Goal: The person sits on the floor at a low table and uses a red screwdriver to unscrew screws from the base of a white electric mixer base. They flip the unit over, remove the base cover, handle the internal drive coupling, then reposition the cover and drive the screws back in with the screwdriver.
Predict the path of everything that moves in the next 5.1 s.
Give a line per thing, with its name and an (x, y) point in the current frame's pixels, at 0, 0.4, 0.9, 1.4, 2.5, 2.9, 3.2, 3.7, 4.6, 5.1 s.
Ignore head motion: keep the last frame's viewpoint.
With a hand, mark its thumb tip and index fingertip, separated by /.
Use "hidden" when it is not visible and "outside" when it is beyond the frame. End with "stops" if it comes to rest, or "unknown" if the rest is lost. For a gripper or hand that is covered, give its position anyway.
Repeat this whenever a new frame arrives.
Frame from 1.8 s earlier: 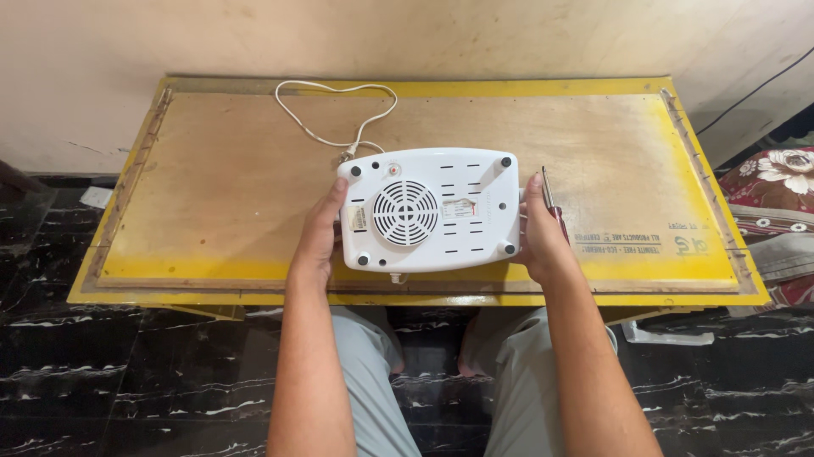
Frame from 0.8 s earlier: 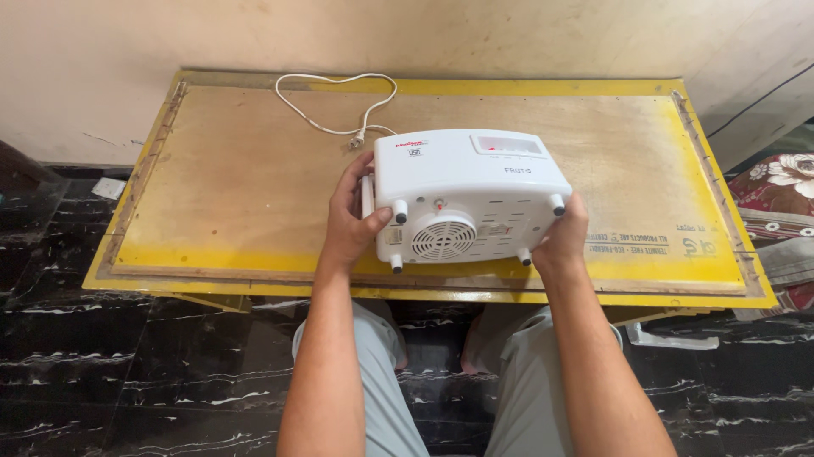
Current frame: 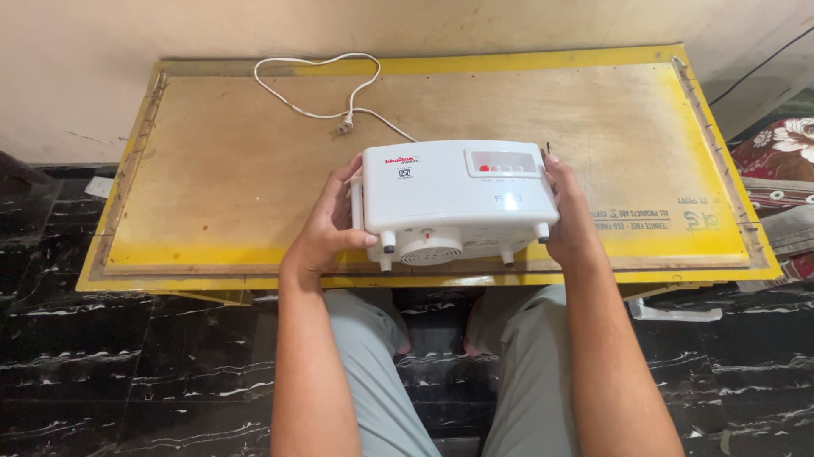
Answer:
white electric mixer base: (458, 201) (457, 202) (458, 203) (470, 191) (479, 197) (474, 189) (459, 171) stops
round off-white drive coupling: hidden hidden hidden (436, 129) (450, 164) (443, 162) (430, 150) stops
left hand: (373, 245)/(366, 155) (334, 174)/(350, 170) (381, 185)/(363, 180) (399, 202)/(366, 145) (414, 260)/(366, 173) (416, 251)/(358, 168) (412, 232)/(371, 146) (404, 229)/(377, 157) (397, 192)/(377, 160) (398, 193)/(375, 162)
right hand: (554, 161)/(521, 165) (542, 164)/(523, 180) (548, 166)/(521, 177) (576, 157)/(538, 146) (574, 169)/(538, 169) (570, 173)/(537, 167) (554, 167)/(524, 159) (547, 169)/(524, 167) (462, 274)/(484, 221) (463, 278)/(501, 219)

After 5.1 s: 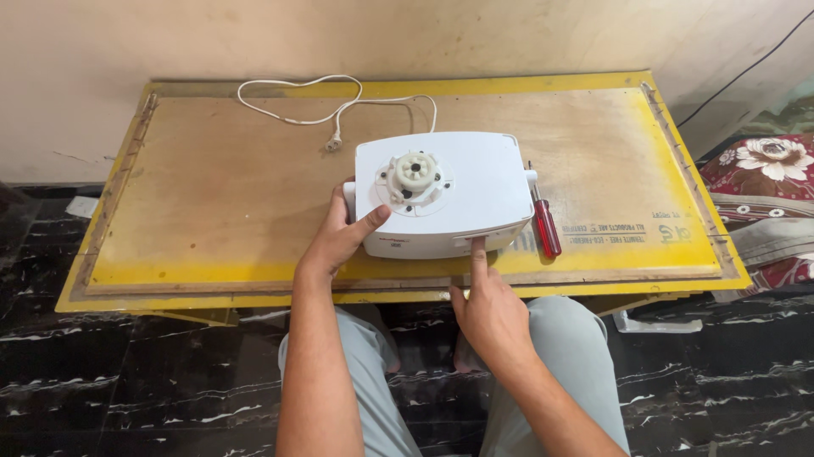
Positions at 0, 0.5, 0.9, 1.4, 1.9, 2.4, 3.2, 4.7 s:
right hand: (451, 293)/(487, 234) (454, 293)/(498, 232) (449, 292)/(505, 232) (453, 294)/(508, 226) (443, 296)/(480, 236) (442, 299)/(468, 239) (453, 289)/(513, 232) (447, 297)/(471, 239)

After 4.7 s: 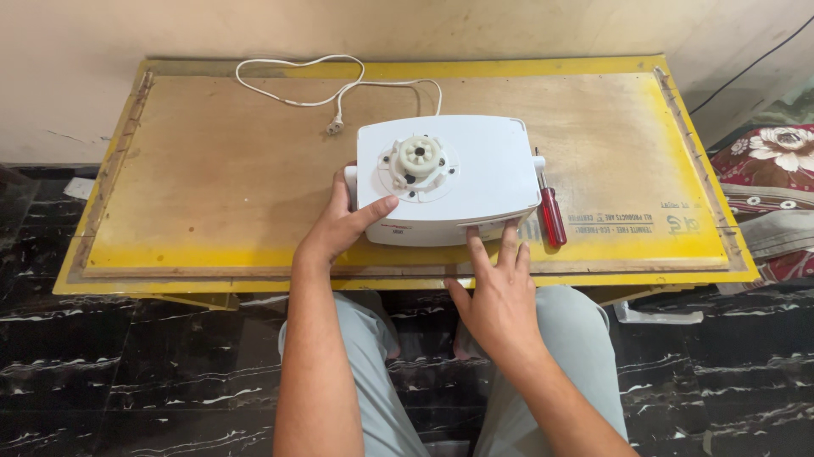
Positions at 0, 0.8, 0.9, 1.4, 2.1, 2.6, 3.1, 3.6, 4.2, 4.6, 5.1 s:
left hand: (392, 202)/(365, 163) (393, 202)/(364, 160) (391, 202)/(364, 166) (393, 201)/(365, 161) (394, 204)/(366, 162) (395, 205)/(366, 163) (404, 201)/(376, 127) (399, 203)/(401, 135) (402, 202)/(396, 127) (406, 199)/(394, 132) (411, 192)/(401, 128)
right hand: (449, 285)/(474, 227) (441, 288)/(490, 223) (441, 291)/(483, 229) (444, 286)/(486, 224) (443, 285)/(484, 222) (440, 285)/(479, 226) (437, 212)/(447, 195) (429, 203)/(444, 155) (437, 197)/(447, 159) (435, 203)/(449, 156) (432, 205)/(436, 161)

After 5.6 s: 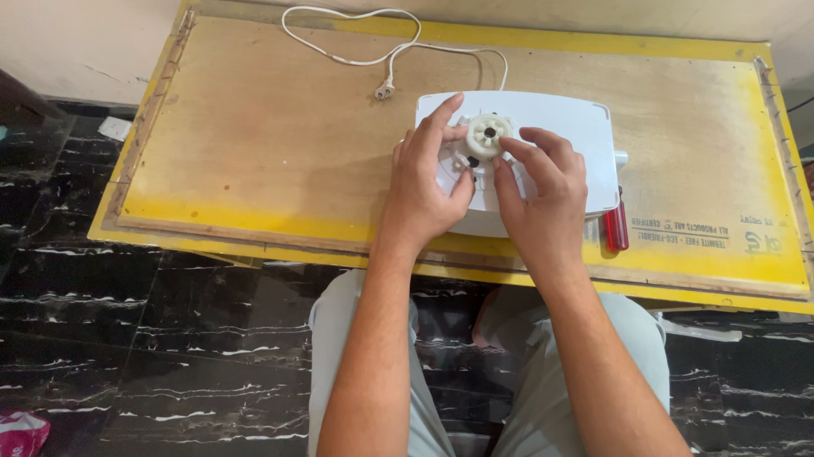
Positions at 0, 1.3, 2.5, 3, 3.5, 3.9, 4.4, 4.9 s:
left hand: (469, 174)/(458, 97) (468, 173)/(449, 96) (469, 173)/(457, 97) (472, 165)/(475, 134) (471, 163)/(476, 136) (467, 163)/(476, 139) (467, 161)/(474, 131) (487, 164)/(462, 99)
right hand: (500, 166)/(504, 142) (501, 163)/(505, 147) (482, 162)/(503, 138) (486, 164)/(501, 142) (491, 163)/(501, 144) (491, 162)/(501, 146) (493, 164)/(501, 141) (496, 169)/(506, 135)

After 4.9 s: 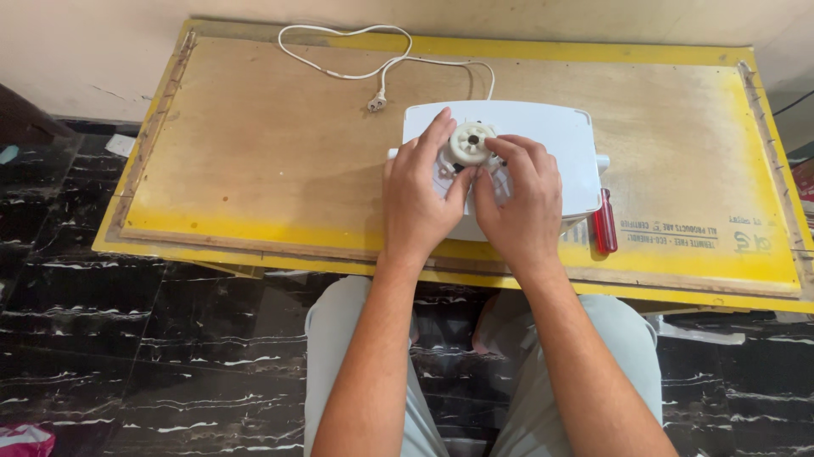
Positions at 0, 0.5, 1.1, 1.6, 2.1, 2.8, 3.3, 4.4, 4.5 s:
left hand: (474, 171)/(446, 109) (464, 169)/(439, 123) (454, 171)/(451, 134) (458, 171)/(453, 131) (458, 172)/(455, 129) (464, 172)/(438, 112) (462, 172)/(436, 120) (452, 179)/(444, 136) (448, 180)/(443, 135)
right hand: (483, 174)/(491, 142) (481, 171)/(488, 143) (481, 171)/(488, 143) (481, 172)/(484, 146) (482, 170)/(487, 151) (482, 171)/(507, 137) (473, 168)/(506, 138) (482, 172)/(501, 150) (492, 172)/(506, 153)

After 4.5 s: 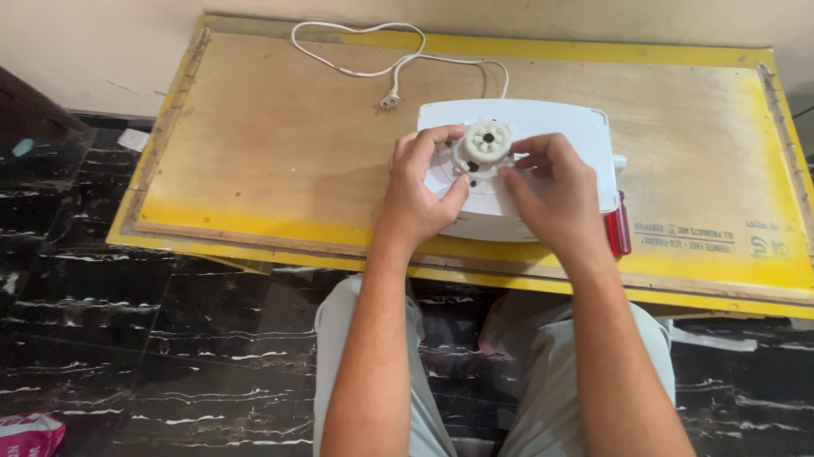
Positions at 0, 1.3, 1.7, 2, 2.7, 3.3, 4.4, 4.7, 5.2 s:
left hand: (462, 179)/(458, 134) (463, 177)/(457, 175) (458, 176)/(451, 173) (460, 177)/(452, 170) (457, 179)/(449, 173) (454, 171)/(434, 164) (462, 186)/(438, 120) (440, 177)/(434, 145) (446, 177)/(441, 149)
right hand: (505, 172)/(520, 153) (517, 178)/(522, 176) (515, 178)/(521, 160) (503, 182)/(513, 167) (511, 147)/(506, 129) (511, 167)/(509, 136) (504, 203)/(510, 155) (542, 194)/(537, 164) (527, 193)/(519, 172)

